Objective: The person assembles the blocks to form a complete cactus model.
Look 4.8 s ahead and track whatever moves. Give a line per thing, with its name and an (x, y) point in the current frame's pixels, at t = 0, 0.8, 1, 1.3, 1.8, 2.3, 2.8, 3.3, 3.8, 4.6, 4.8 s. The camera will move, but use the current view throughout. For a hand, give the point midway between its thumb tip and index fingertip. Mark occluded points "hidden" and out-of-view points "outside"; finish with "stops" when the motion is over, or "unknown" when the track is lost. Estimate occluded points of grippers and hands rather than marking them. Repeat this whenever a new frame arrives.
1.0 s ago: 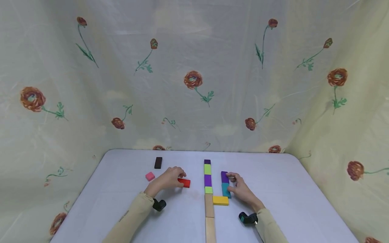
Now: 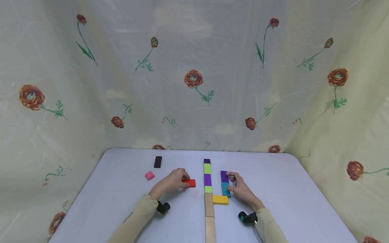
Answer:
red rectangular block: (189, 183) (196, 183) stops
left hand: (194, 179) (201, 179) (202, 179) (202, 179) (203, 179) (202, 176) (183, 161) (166, 154) (165, 156) stops

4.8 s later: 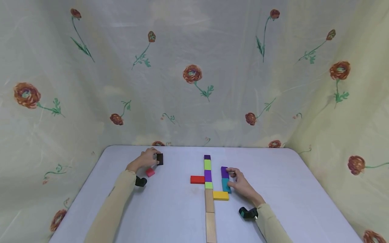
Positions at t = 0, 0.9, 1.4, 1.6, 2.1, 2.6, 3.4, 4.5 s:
dark brown rectangular block: (160, 159) (176, 163) (185, 167) (187, 168) (190, 170) stops
left hand: (166, 155) (181, 160) (190, 163) (192, 164) (194, 166) (194, 167) (184, 159) (154, 167)

